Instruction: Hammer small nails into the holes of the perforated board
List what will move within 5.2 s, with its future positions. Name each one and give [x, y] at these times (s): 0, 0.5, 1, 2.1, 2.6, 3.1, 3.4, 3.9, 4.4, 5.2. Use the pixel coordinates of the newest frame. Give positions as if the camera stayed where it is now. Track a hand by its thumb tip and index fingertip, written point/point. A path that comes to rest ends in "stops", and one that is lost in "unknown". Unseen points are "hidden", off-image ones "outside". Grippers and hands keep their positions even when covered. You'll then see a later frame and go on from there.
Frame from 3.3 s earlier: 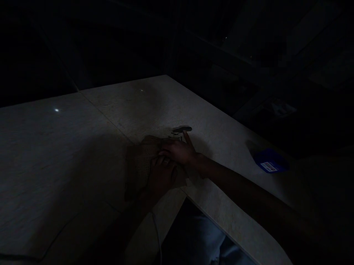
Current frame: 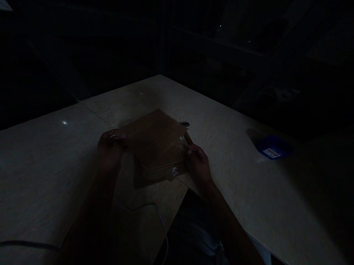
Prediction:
perforated brown cardboard sheet: [154, 137] [143, 127] [142, 119] [169, 133] [175, 137] [179, 138] [180, 138] [181, 137] [183, 141] [180, 149]
left hand: [128, 135]/[120, 134] [120, 134]/[111, 136] [125, 138]/[116, 138] [150, 149]/[145, 141] [156, 154]/[154, 142] [157, 158]/[157, 143] [158, 157]/[158, 143] [160, 157]/[160, 143] [165, 161]/[164, 148] [161, 150]/[157, 147]
right hand: [189, 151]/[189, 146] [186, 157]/[187, 151] [185, 160]/[189, 151] [191, 158]/[193, 151] unknown

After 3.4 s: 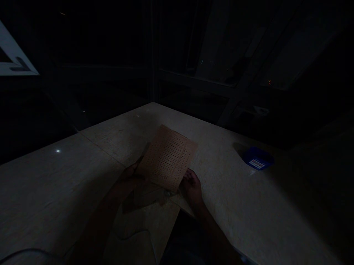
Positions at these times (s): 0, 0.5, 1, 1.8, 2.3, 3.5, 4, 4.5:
perforated brown cardboard sheet: [168, 158] [169, 157] [171, 160] [168, 169] [157, 177] [178, 178] [168, 204] [161, 187]
worn brown cardboard backing stack: [148, 195] [148, 195] [148, 195] [148, 195] [148, 195] [145, 181] [153, 170] [150, 176]
left hand: [149, 178]/[149, 165] [150, 178]/[151, 164] [154, 182]/[155, 169] [151, 171]/[148, 169] [139, 159]/[136, 157] [141, 176]/[141, 175] [145, 161]/[146, 160] [143, 175]/[140, 166]
right hand: [182, 176]/[183, 169] [183, 180]/[185, 169] [185, 172]/[183, 168] [184, 174]/[182, 169] [185, 174]/[184, 168] [199, 182]/[195, 177] [192, 184]/[187, 182] [178, 151]/[177, 153]

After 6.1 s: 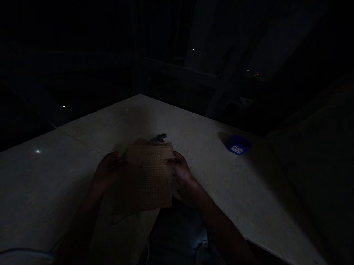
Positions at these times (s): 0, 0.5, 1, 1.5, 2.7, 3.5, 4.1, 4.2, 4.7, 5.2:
perforated brown cardboard sheet: [147, 177] [219, 178] [227, 189] stops
worn brown cardboard backing stack: [149, 163] [218, 167] [226, 179] [224, 161] stops
wooden-handled hammer: [161, 140] [161, 140] [161, 140] [161, 140] [187, 154] [186, 164] outside outside outside [348, 187]
right hand: [166, 160]/[168, 152] [232, 170]/[232, 165] [240, 181]/[240, 175] [228, 180]/[226, 169] [232, 174]/[230, 165] [178, 156]/[177, 153] [237, 150]/[227, 154] [249, 154]/[238, 159] [247, 175]/[242, 173] [242, 180]/[239, 177]

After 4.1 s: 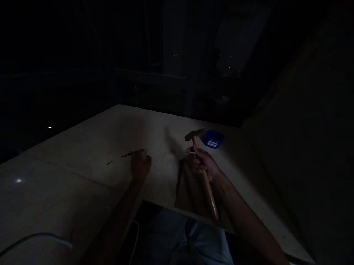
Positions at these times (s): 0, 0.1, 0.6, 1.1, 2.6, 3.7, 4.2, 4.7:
wooden-handled hammer: [204, 171] [216, 174] [223, 187] [227, 193] [234, 195] [233, 191] [233, 190] [234, 188]
left hand: [147, 156]/[144, 151] [146, 154]/[143, 149] [139, 154]/[140, 154] unknown
right hand: [193, 146]/[189, 152] [204, 149]/[199, 155] [215, 169]/[213, 167] [213, 174]/[211, 171] [221, 173]/[221, 171] [221, 174]/[220, 171] [220, 173]/[219, 171] [224, 166]/[220, 171]

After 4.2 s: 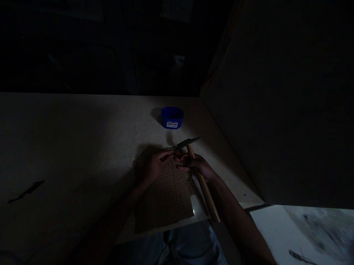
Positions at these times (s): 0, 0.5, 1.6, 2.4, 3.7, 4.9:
wooden-handled hammer: [201, 177] [202, 176] [198, 178] [198, 177] [198, 176] [215, 206]
small dark nail: [174, 153] [172, 154] [170, 152] [169, 152] [166, 149] hidden
left hand: [171, 156]/[174, 151] [171, 157]/[174, 152] [170, 158]/[170, 149] [170, 158]/[170, 150] [172, 162]/[168, 142] [124, 157]/[122, 148]
right hand: [185, 163]/[183, 160] [187, 155]/[184, 160] [185, 163]/[178, 155] [183, 163]/[177, 154] [185, 171]/[180, 166] [204, 189]/[199, 181]

